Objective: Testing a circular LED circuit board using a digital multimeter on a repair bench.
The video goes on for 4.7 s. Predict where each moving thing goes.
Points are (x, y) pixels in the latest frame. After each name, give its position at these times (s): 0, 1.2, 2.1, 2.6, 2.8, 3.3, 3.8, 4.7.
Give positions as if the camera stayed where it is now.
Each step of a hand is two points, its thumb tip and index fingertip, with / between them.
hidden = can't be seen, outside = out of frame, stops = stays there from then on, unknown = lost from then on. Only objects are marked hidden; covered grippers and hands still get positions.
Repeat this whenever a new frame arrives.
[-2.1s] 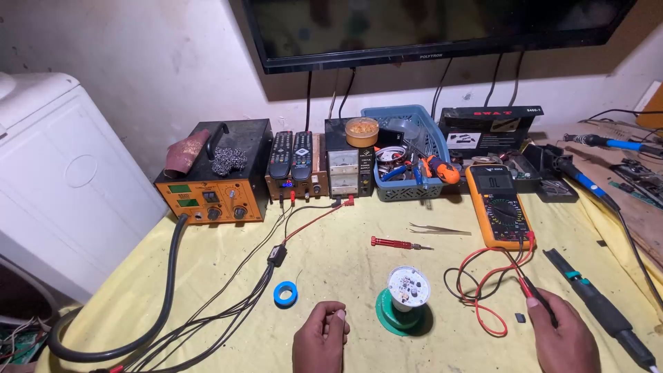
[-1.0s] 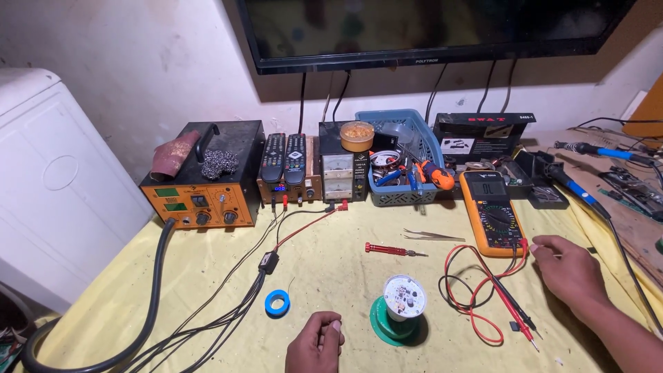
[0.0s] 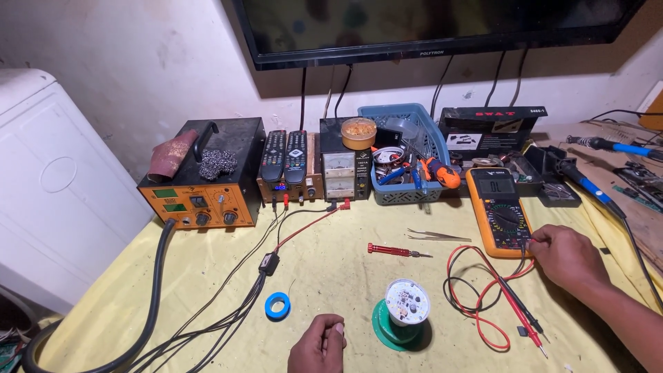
thin black cable with alligator clips: (212, 297) (212, 297) (212, 297) (212, 297) (212, 297) (195, 321) (193, 300) (194, 235)
left hand: (337, 327)/(345, 328) (340, 328)/(346, 329) (339, 330)/(347, 331) (320, 325)/(322, 313) (246, 327)/(241, 315) (192, 326)/(188, 320) (180, 304)/(189, 313) (180, 249)/(193, 229)
right hand: (531, 243)/(532, 247) (532, 241)/(531, 248) (535, 242)/(534, 252) (536, 240)/(533, 251) (534, 240)/(534, 250) (533, 243)/(533, 250) (537, 245)/(534, 250) (548, 205)/(537, 202)

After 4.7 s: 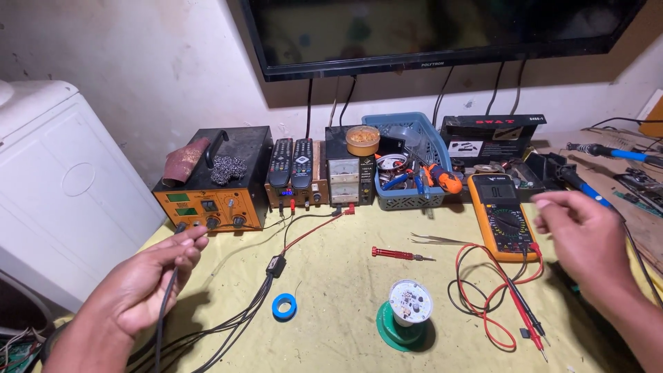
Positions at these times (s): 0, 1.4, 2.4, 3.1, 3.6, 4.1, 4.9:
thin black cable with alligator clips: (205, 234) (258, 278) (218, 270) (215, 297) (221, 307) (228, 310) (230, 313)
left hand: (191, 248)/(203, 230) (296, 338)/(277, 299) (254, 268)/(256, 269) (248, 295)/(248, 298) (257, 308)/(257, 308) (264, 312)/(266, 311) (265, 314)/(266, 312)
right hand: (545, 206)/(535, 203) (279, 279)/(289, 299) (312, 292)/(305, 285) (513, 223)/(512, 216) (532, 247)/(535, 248) (536, 245)/(538, 256) (534, 245)/(537, 253)

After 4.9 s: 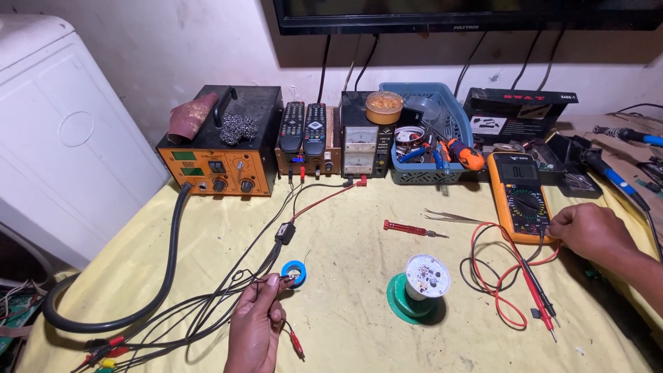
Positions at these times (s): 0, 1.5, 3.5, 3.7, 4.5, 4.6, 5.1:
red multimeter probe lead: (526, 278) (528, 277) hidden (658, 366) (514, 351) stops
thin black cable with alligator clips: (239, 276) (241, 276) (238, 275) (236, 270) (212, 360) (212, 361) (210, 368)
left hand: (274, 279)/(275, 277) (276, 279)/(277, 277) (275, 279)/(276, 276) (274, 275)/(275, 270) (282, 291)/(298, 284) (290, 293)/(302, 292) (293, 295)/(309, 300)
right hand: (549, 228)/(551, 237) (546, 219)/(543, 226) unknown

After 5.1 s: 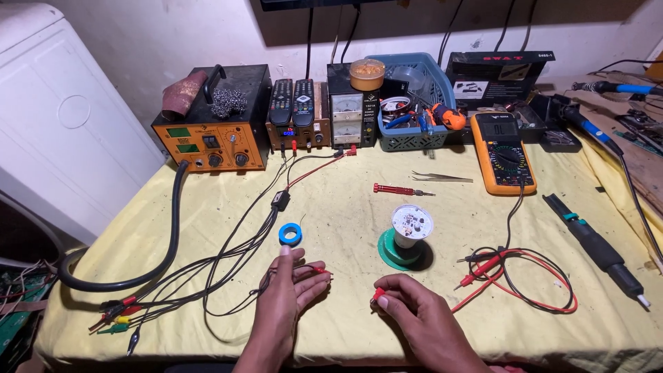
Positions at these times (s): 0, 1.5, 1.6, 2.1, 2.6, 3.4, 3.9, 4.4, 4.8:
thin black cable with alligator clips: (218, 314) (231, 314) (231, 314) (240, 315) (241, 312) (237, 323) (239, 318) stops
left hand: (290, 248)/(305, 254) (347, 264)/(316, 263) (348, 264)/(317, 263) (359, 269)/(349, 260) (347, 270)/(313, 279) (351, 268)/(355, 267) (357, 268)/(363, 266) stops
right hand: (381, 298)/(372, 291) (376, 278)/(373, 269) (377, 275)/(374, 268) (371, 274)/(367, 277) (378, 268)/(373, 273) (385, 275)/(371, 258) (378, 269)/(372, 262) (376, 272)/(370, 265) (375, 272)/(369, 267)

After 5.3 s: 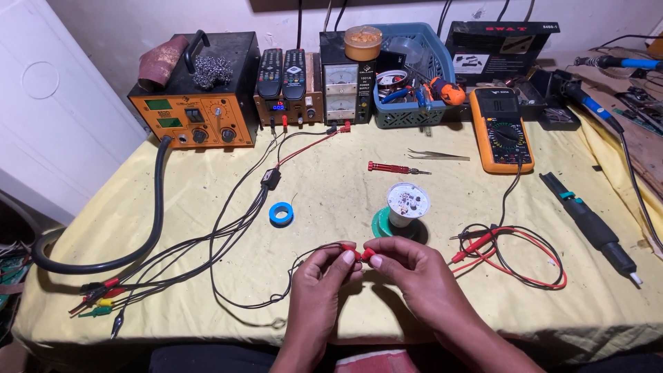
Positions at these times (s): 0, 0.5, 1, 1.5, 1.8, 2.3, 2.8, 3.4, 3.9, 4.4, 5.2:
black multimeter probe lead: (498, 229) (498, 229) (498, 229) (498, 229) (498, 229) (499, 228) (500, 227) (503, 228) (524, 229) (527, 218) (524, 238)
left hand: (352, 252)/(357, 249) (383, 317)/(369, 338) (301, 271)/(295, 259) (299, 246)/(306, 246) (303, 239)/(309, 238) stops
right hand: (370, 259)/(363, 247) (381, 281)/(369, 275) (391, 287)/(376, 278) (528, 166)/(527, 166) (511, 159)/(521, 163) (515, 159)/(526, 166) (511, 157)/(525, 167) (513, 158)/(529, 166) (640, 120)/(635, 123) (652, 118)/(648, 112) (522, 222)/(535, 218)

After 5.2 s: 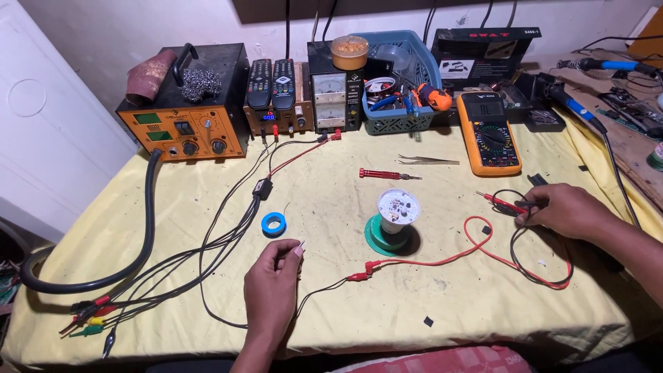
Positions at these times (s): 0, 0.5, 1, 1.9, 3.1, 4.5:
red multimeter probe lead: (483, 247) (502, 253) (581, 234) (519, 262) (522, 291) (522, 291)
black multimeter probe lead: (515, 238) (518, 223) (595, 249) (523, 254) (529, 284) (514, 296)
left hand: (298, 250)/(303, 251) (298, 249)/(303, 250) (298, 248)/(303, 249) (296, 249)/(303, 248) (304, 253)/(306, 247) (327, 271)/(298, 281)
right hand: (513, 222)/(525, 218) (566, 177)/(568, 167) (621, 249)/(585, 268) (461, 167)/(454, 174) (450, 232)/(433, 241) (338, 259)/(332, 258)

